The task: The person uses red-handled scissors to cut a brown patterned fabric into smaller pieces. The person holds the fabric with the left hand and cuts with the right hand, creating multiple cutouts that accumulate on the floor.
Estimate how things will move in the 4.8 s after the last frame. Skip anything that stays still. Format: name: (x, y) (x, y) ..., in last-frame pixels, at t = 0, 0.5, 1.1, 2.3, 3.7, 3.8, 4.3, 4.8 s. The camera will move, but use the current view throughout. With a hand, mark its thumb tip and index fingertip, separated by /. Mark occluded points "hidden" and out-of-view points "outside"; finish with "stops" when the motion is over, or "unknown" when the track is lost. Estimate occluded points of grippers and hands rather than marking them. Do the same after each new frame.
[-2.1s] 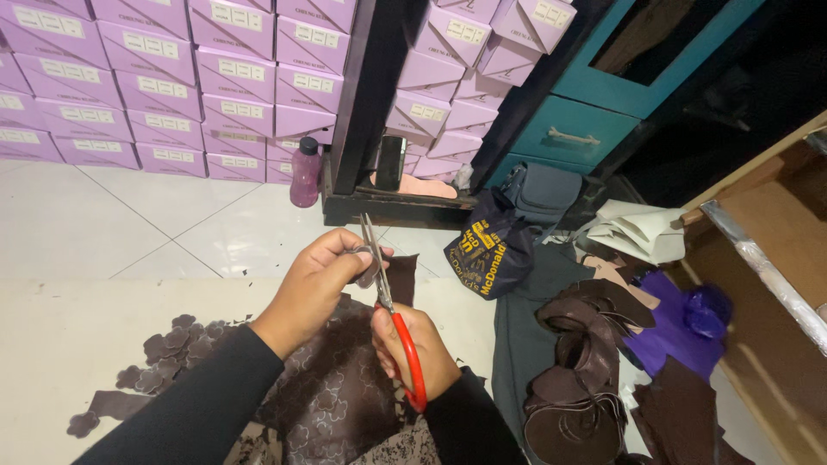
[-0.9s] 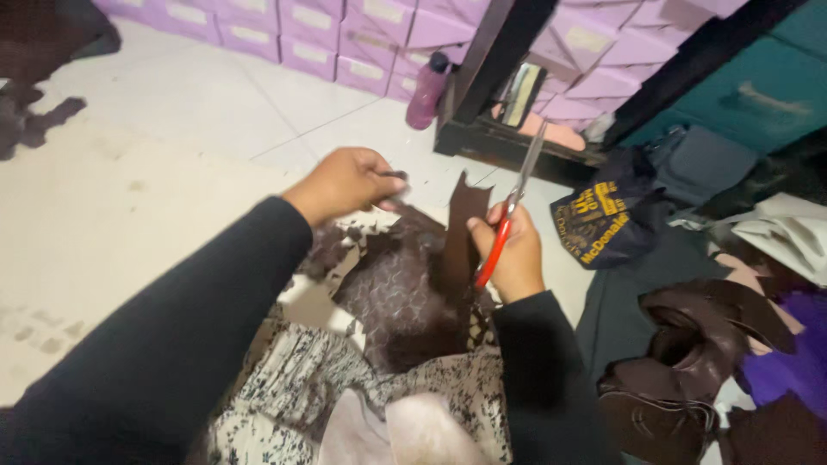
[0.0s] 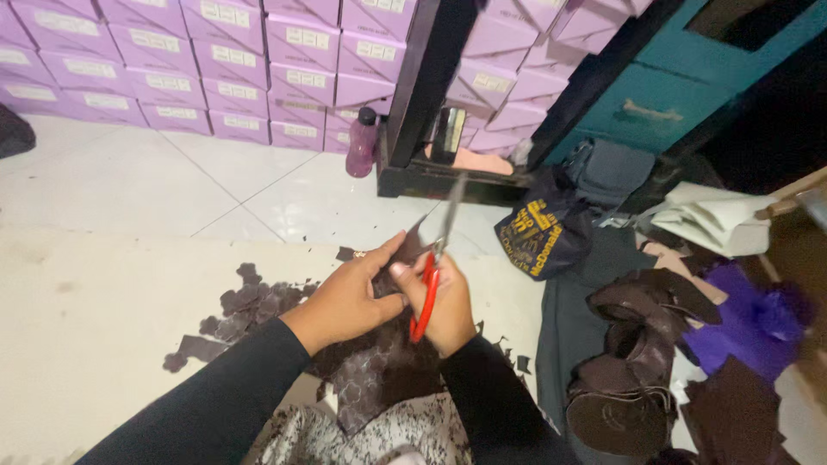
red-handled scissors: (435, 258) (485, 253) (482, 282) (446, 305) (452, 319) (448, 319) (442, 322) (442, 320)
brown flower-patterned fabric strip: (398, 271) (385, 306) (401, 276) (379, 311) (386, 317) (381, 316) (368, 320) (365, 321)
left hand: (397, 300)/(396, 239) (395, 280)/(423, 272) (413, 234)/(425, 229) (403, 257)/(413, 257) (418, 266)/(426, 271) (414, 268)/(422, 273) (404, 275)/(411, 279) (399, 277)/(409, 281)
right hand: (398, 270)/(415, 272) (447, 268)/(463, 269) (452, 296)/(466, 302) (436, 313)/(429, 319) (434, 321)/(443, 337) (436, 323)/(443, 339) (426, 334)/(440, 343) (433, 331)/(443, 345)

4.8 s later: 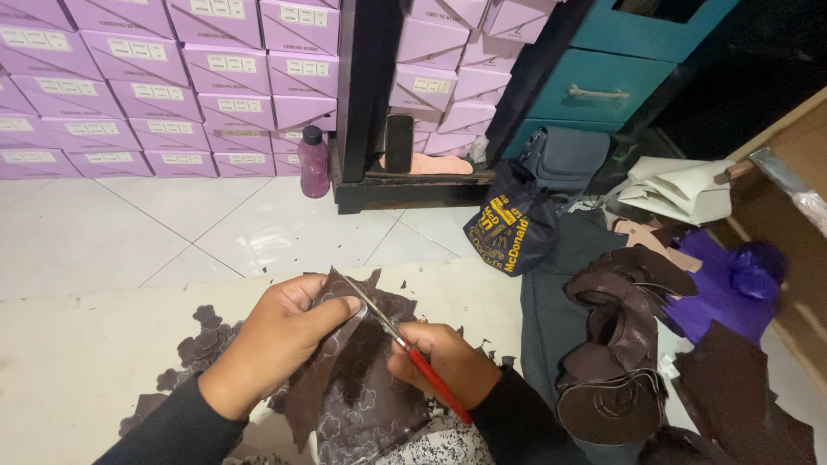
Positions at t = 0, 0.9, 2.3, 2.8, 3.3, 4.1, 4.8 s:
red-handled scissors: (402, 344) (395, 338) (395, 335) (397, 336) (399, 338) (389, 326) (402, 322)
brown flower-patterned fabric strip: (319, 358) (339, 368) (347, 347) (334, 349) (316, 356) (311, 347) (305, 257)
left hand: (351, 305)/(364, 306) (357, 302)/(363, 300) (348, 290)/(361, 294) (343, 292)/(355, 298) (343, 299)/(355, 305) (349, 286)/(333, 310) (360, 259)/(367, 260)
right hand: (390, 359)/(409, 369) (385, 353)/(400, 367) (379, 344)/(398, 365) (381, 347)/(407, 367) (385, 349)/(414, 371) (373, 337)/(409, 354) (388, 329)/(390, 352)

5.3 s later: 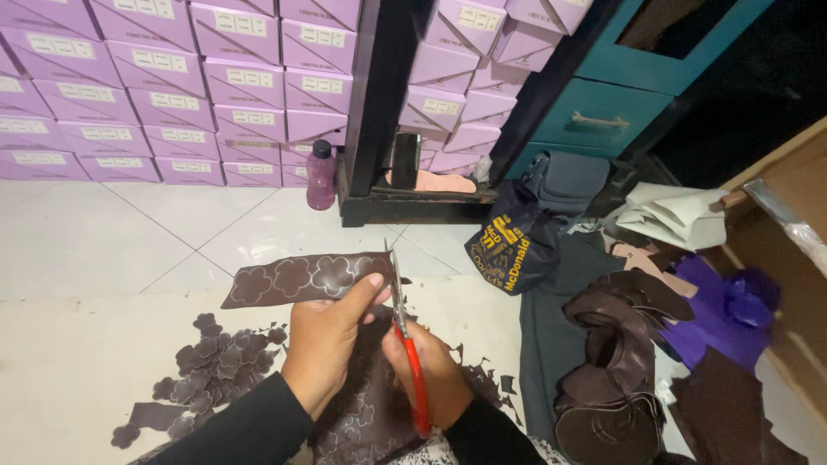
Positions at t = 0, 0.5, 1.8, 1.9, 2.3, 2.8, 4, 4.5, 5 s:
red-handled scissors: (403, 329) (386, 332) (395, 345) (398, 344) (398, 347) (396, 348) (401, 336) stops
brown flower-patterned fabric strip: (308, 279) (296, 285) (283, 267) (283, 264) (284, 264) (286, 262) (300, 283) (303, 288) (290, 277)
left hand: (373, 283)/(379, 285) (363, 282)/(367, 286) (355, 288)/(354, 308) (360, 291)/(359, 307) (357, 295)/(360, 305) (349, 294)/(350, 304) (361, 287)/(362, 297) (362, 283)/(367, 299) (351, 281)/(355, 287)
right hand: (387, 338)/(389, 353) (370, 339)/(378, 360) (380, 356)/(391, 373) (382, 358)/(394, 373) (382, 357)/(398, 377) (381, 361)/(397, 379) (388, 340)/(389, 361) (382, 337)/(379, 359) (381, 342)/(396, 369)

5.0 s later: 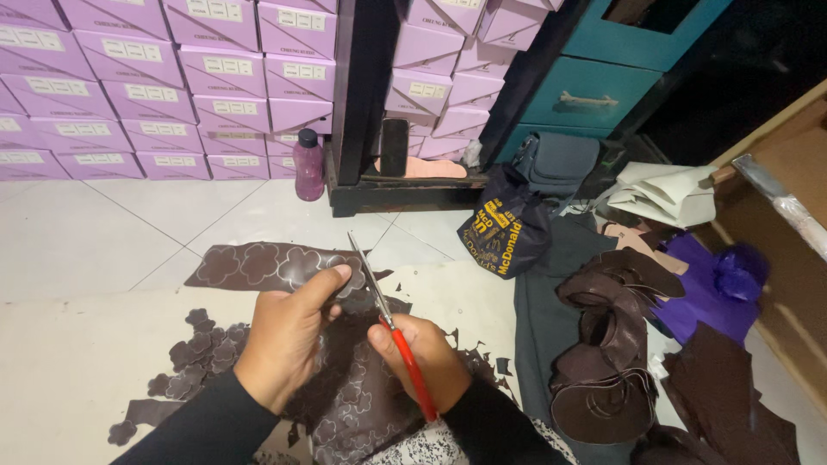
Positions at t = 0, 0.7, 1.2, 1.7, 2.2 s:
brown flower-patterned fabric strip: (278, 269) (276, 264) (270, 256) (274, 247) (280, 244)
left hand: (340, 270)/(344, 276) (340, 276)/(345, 280) (340, 283)/(345, 286) (344, 283)/(354, 285) (342, 289)/(348, 287)

